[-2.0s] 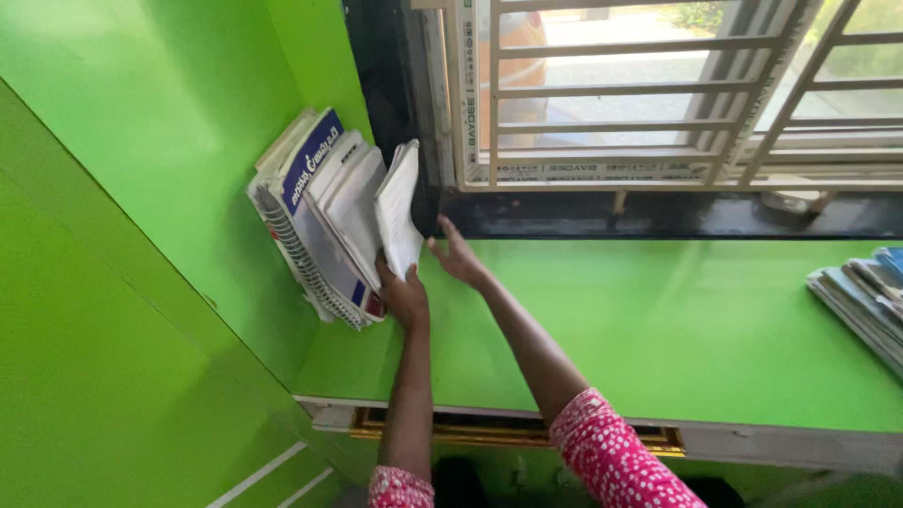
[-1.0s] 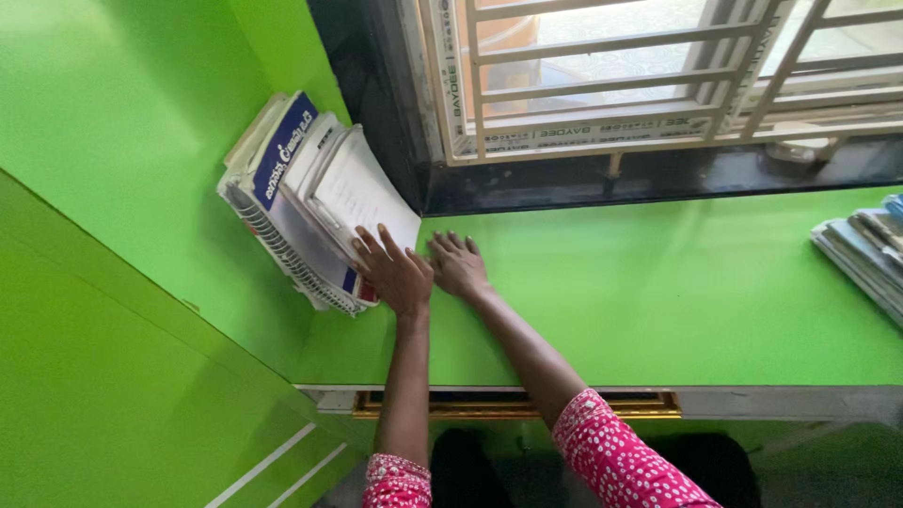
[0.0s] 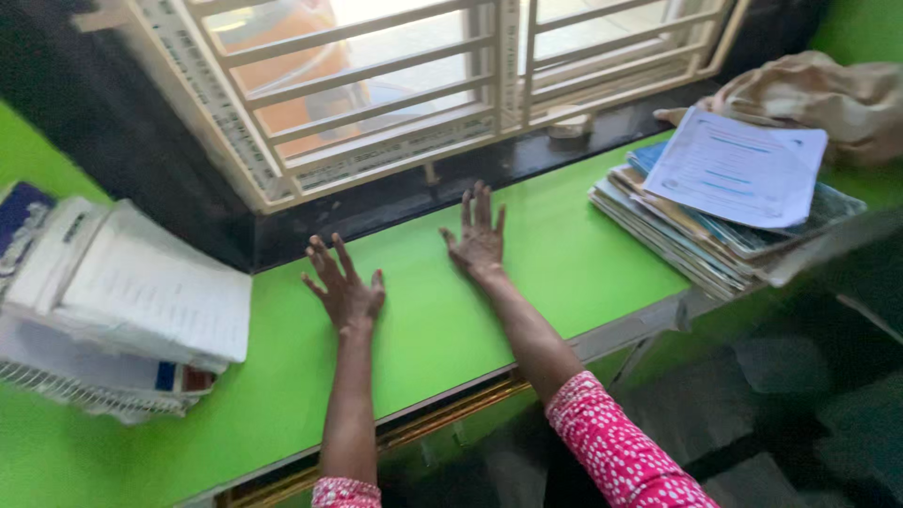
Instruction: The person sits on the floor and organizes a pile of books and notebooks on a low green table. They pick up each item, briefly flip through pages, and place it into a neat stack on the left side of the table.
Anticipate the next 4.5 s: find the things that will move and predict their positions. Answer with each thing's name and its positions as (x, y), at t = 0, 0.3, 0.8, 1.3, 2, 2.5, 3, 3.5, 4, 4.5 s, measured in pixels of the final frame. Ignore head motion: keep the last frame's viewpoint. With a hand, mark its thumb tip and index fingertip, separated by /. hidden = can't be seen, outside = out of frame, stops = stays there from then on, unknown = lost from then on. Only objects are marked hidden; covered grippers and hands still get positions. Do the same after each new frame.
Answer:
white 'Footprints without Feet' book: (736, 167) (736, 167) (736, 167) (784, 129) (467, 192) (321, 224) (325, 235) stops
left hand: (378, 271)/(333, 240) (387, 270)/(361, 254) (472, 208)/(464, 185) (679, 179)/(648, 175) (409, 226)/(398, 214) (336, 278)/(333, 274) stops
right hand: (443, 227)/(467, 194) (454, 233)/(474, 208) (749, 141)/(804, 116) (761, 153)/(804, 131) (509, 147)/(503, 149) (408, 244)/(403, 241) (409, 268)/(406, 261) stops

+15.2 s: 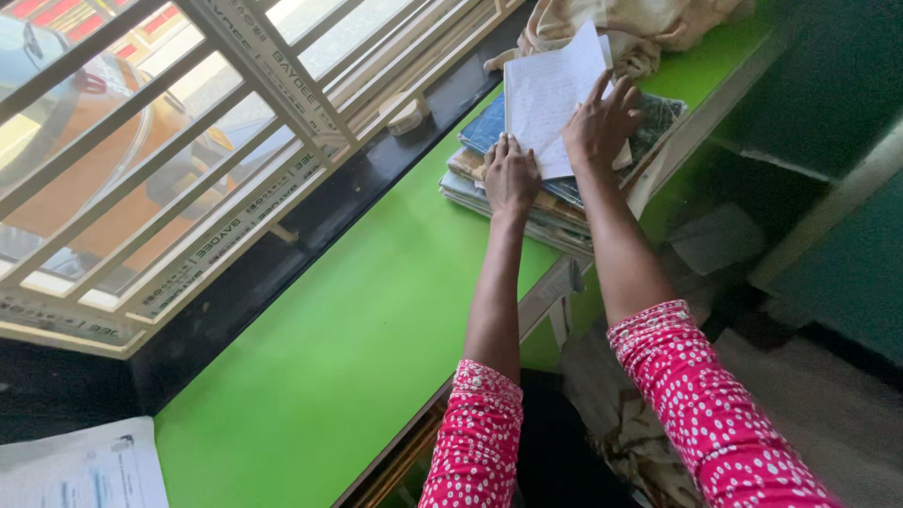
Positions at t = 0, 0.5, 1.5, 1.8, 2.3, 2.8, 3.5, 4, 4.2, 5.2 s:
white 'Footprints without Feet' book: (82, 471) (82, 471) (82, 471) (82, 471) outside outside outside outside outside outside
thin white notebook with dense handwriting: (553, 102) (425, 196) (72, 415) (34, 497) outside outside outside outside outside outside
left hand: (531, 151)/(507, 134) (409, 239)/(396, 221) (139, 466)/(138, 469) outside outside outside outside outside outside outside
right hand: (576, 106)/(614, 75) (442, 173)/(454, 148) (163, 419)/(161, 392) (169, 443)/(158, 419) (151, 490)/(127, 459) (139, 470)/(149, 437) (121, 492)/(126, 452) (137, 474)/(128, 447) (129, 482)/(128, 448) (96, 480)/(95, 465)

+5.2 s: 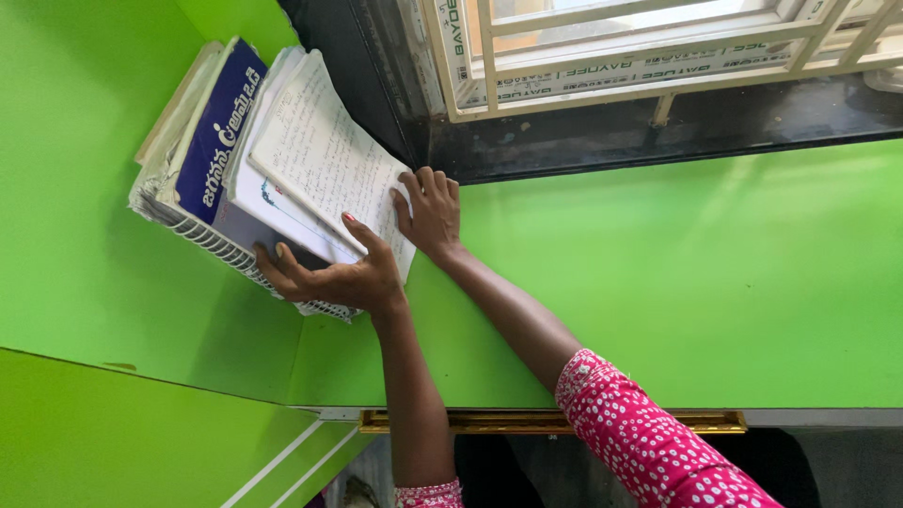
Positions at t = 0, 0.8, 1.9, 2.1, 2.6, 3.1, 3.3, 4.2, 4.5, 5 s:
thin white notebook with dense handwriting: (332, 158) (328, 158) (337, 158) (407, 195) stops
blue History textbook: hidden hidden hidden hidden outside outside outside outside outside (846, 268)
left hand: (342, 218)/(281, 244) (345, 219)/(292, 211) (364, 223)/(324, 224) (400, 213)/(372, 206) (502, 232)/(508, 207) (700, 207)/(679, 193) (796, 175)/(779, 165) outside/(898, 230) (884, 251)/(853, 222) (761, 251)/(754, 201)
right hand: (396, 192)/(402, 179) (394, 194)/(401, 174) (448, 161)/(448, 162) (454, 162)/(455, 162) (555, 152)/(573, 134) outside outside outside outside (888, 233)/outside

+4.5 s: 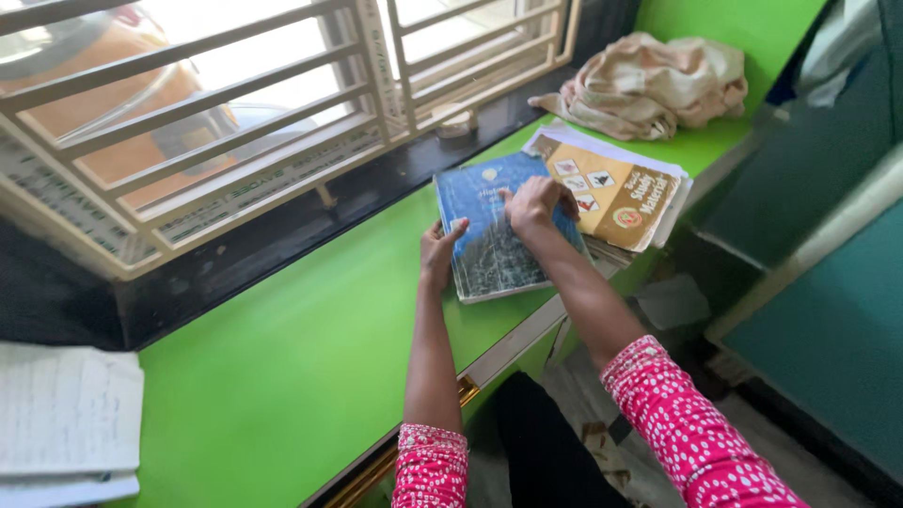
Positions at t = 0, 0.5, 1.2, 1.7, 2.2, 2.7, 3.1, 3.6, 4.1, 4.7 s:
blue History textbook: (505, 226) (430, 245) (245, 265) (19, 373) outside outside outside outside outside outside
left hand: (466, 221)/(452, 212) (397, 259)/(379, 231) (247, 325)/(244, 322) (46, 449)/(36, 457) (35, 464)/outside (18, 477)/outside (12, 482)/outside (20, 479)/outside (27, 475)/outside (21, 484)/outside
right hand: (499, 190)/(549, 203) (447, 213)/(476, 196) (320, 306)/(304, 276) (125, 402)/(147, 335) (125, 418)/(90, 386) (136, 408)/(108, 375) (138, 406)/(118, 378) (145, 407)/(107, 381) (139, 411)/(114, 383) (125, 434)/(90, 397)

